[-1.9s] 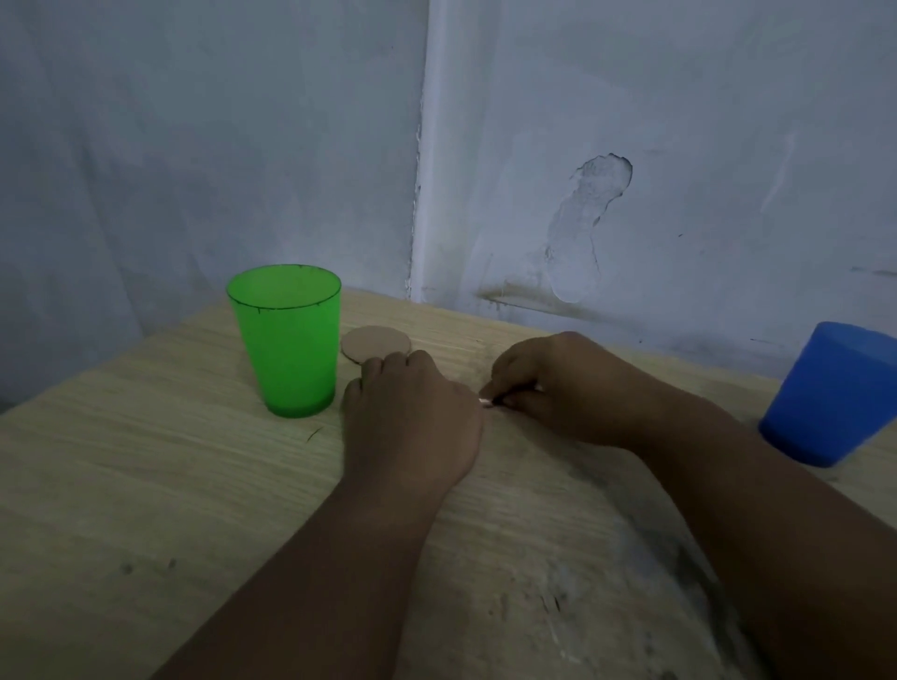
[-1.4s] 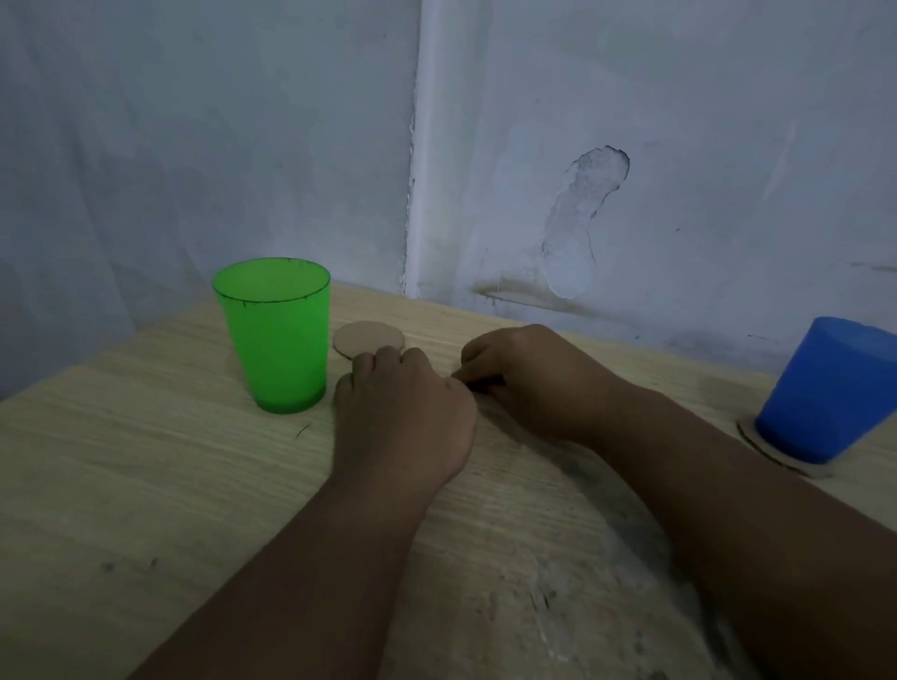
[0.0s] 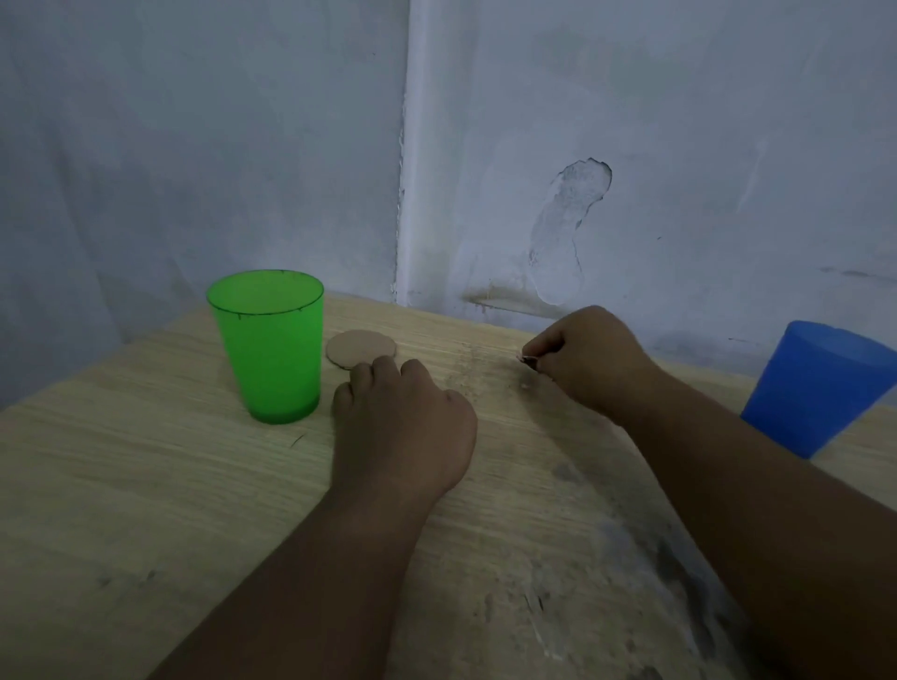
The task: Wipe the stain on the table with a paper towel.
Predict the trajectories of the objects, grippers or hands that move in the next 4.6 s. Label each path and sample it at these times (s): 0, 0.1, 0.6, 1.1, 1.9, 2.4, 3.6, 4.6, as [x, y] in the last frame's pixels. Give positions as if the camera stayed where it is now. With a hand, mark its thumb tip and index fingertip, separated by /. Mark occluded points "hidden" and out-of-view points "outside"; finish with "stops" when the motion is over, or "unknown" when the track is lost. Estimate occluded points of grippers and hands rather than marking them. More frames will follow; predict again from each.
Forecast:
small white paper towel: [526, 359] [515, 361] [532, 354] [536, 362] [526, 353] [538, 367] [462, 384] [446, 388]
right hand: [548, 359]/[525, 355] [538, 357]/[521, 360] [542, 357]/[529, 345] [559, 362]/[531, 349] [538, 356]/[526, 358] [559, 365]/[537, 360] [481, 383]/[463, 382] [468, 391]/[449, 393]

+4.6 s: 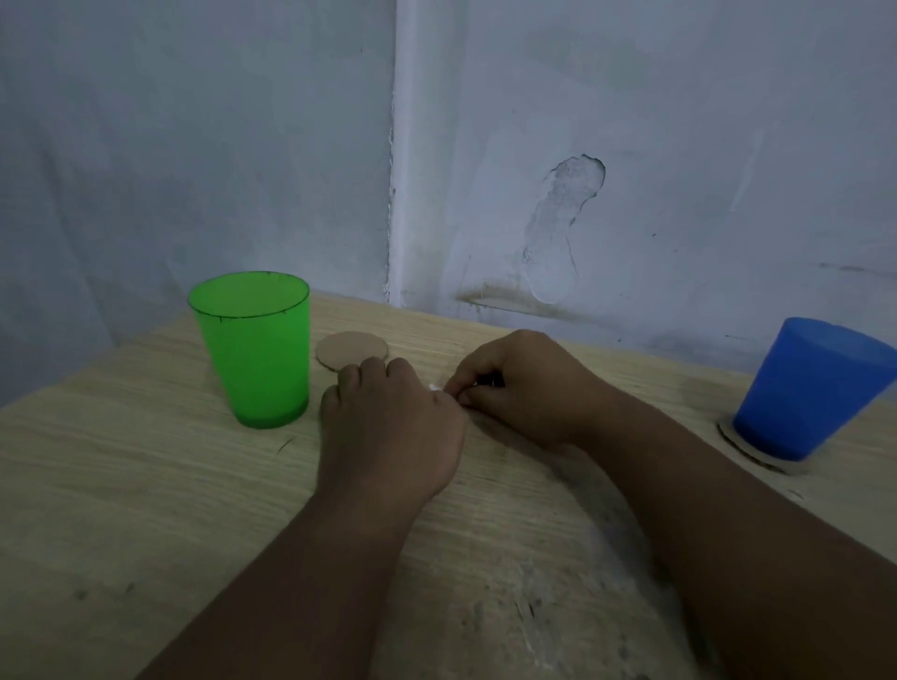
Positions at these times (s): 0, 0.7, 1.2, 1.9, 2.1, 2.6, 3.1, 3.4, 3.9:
small white paper towel: [437, 390] [440, 349] [446, 338] [462, 378] [467, 378] [499, 330] [492, 346] [484, 356] [468, 380]
left hand: [432, 380]/[407, 379] [427, 384]/[409, 384] [427, 388]/[409, 386] [423, 387]/[406, 384] [423, 387]/[407, 385] [445, 394]/[429, 397] [479, 401]/[477, 398] [445, 393]/[444, 371] [429, 358]/[429, 388]
right hand: [460, 393]/[440, 395] [457, 349]/[442, 348] [463, 338]/[445, 337] [480, 377]/[463, 377] [478, 377]/[469, 383] [511, 333]/[500, 325] [508, 349]/[496, 341] [502, 359]/[486, 350] [481, 382]/[466, 380]

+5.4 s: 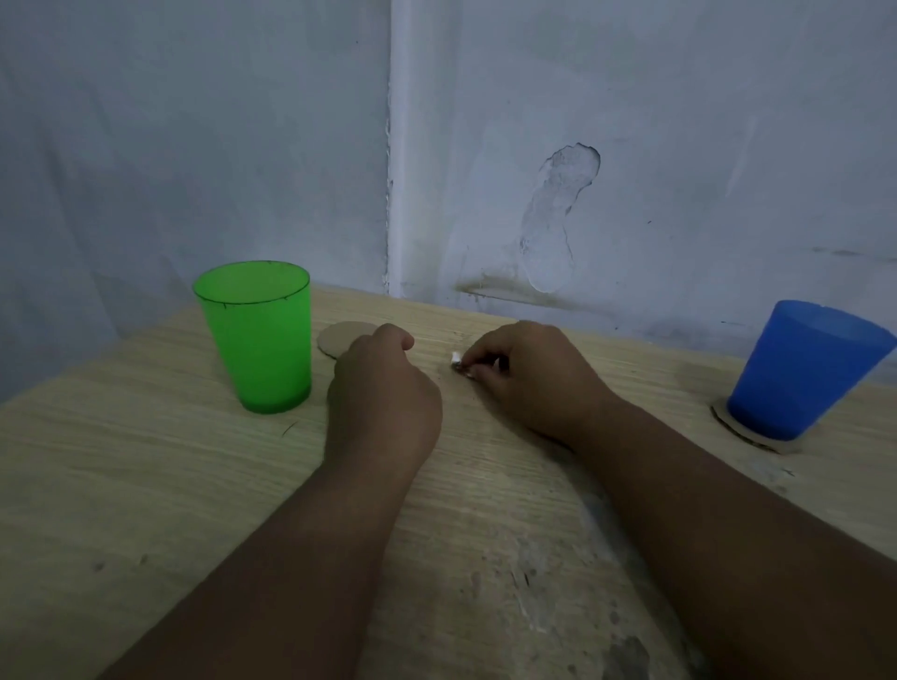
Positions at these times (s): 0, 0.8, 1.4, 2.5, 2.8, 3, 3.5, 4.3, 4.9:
small white paper towel: [458, 363] [460, 371] [471, 367] [464, 368] [464, 368] [464, 370] [498, 328] [475, 343] [475, 321]
left hand: [399, 365]/[404, 333] [434, 355]/[452, 351] [404, 338]/[425, 338] [459, 356]/[457, 341] [445, 357]/[445, 335] [443, 358]/[444, 334] [441, 348]/[433, 316] [443, 351]/[442, 329] [434, 347]/[436, 327]
right hand: [473, 367]/[456, 365] [477, 376]/[465, 351] [501, 359]/[481, 352] [461, 367]/[453, 354] [469, 361]/[469, 355] [470, 358]/[469, 354] [501, 325]/[501, 313] [476, 338]/[476, 342] [485, 318]/[476, 320]

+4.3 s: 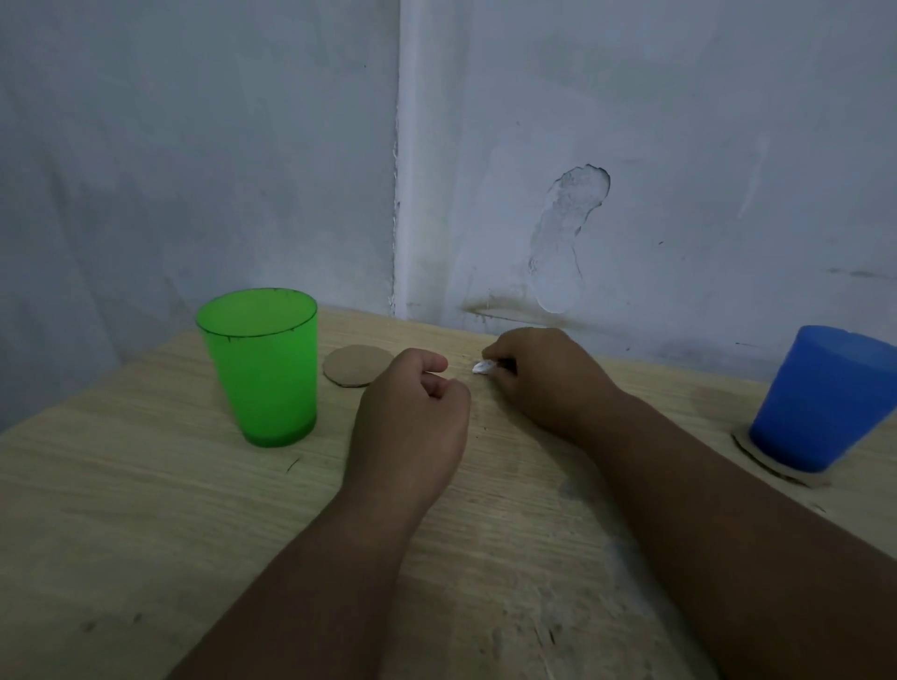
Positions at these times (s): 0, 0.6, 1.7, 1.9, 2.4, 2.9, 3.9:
small white paper towel: [485, 367] [483, 343] [475, 390] [514, 364] [523, 379] [500, 402] [478, 358]
right hand: [486, 362]/[486, 366] [494, 341]/[484, 343] [494, 383]/[466, 391] [535, 365]/[513, 364] [545, 377]/[519, 377] [508, 387]/[509, 409] [496, 351]/[473, 353]

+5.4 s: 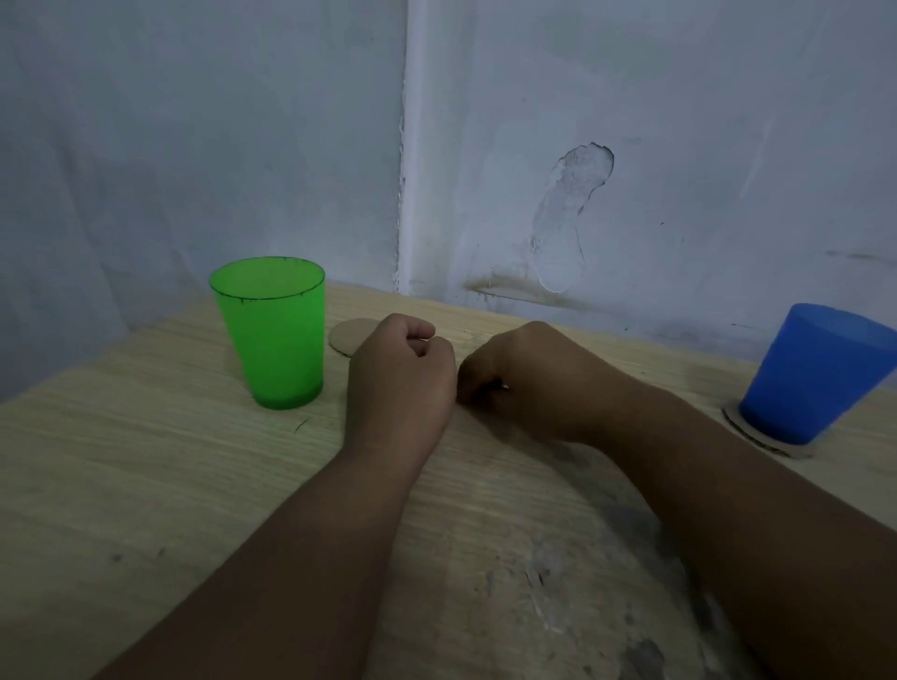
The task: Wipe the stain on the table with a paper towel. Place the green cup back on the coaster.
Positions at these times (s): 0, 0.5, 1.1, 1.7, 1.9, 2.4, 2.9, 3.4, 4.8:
small white paper towel: hidden [463, 404] hidden hidden hidden [599, 399] outside hidden hidden
left hand: [434, 340]/[437, 325] [436, 338]/[438, 324] [439, 344]/[442, 330] [434, 343]/[446, 332] [439, 342]/[446, 333] [572, 399]/[561, 374] outside unknown
right hand: [480, 394]/[450, 397] [481, 402]/[458, 399] [474, 372]/[458, 378] [465, 394]/[455, 399] [484, 372]/[488, 385] [602, 389]/[597, 397] outside unknown

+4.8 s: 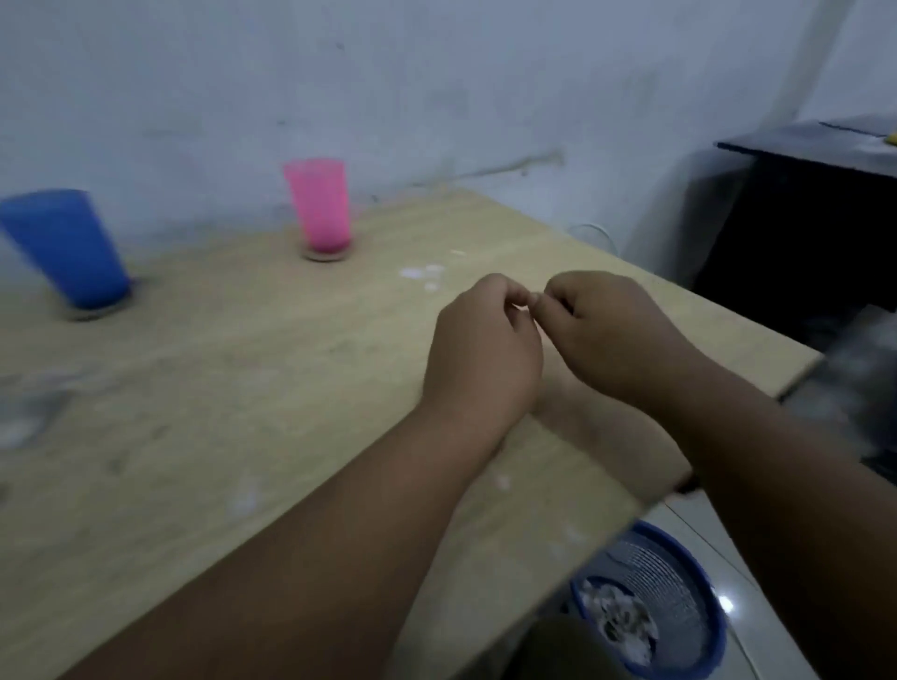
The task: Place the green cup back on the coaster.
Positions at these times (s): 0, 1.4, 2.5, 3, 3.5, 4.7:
left hand: [511, 308]/[532, 301] outside outside outside outside outside
right hand: [539, 292]/[571, 330] outside outside outside outside outside

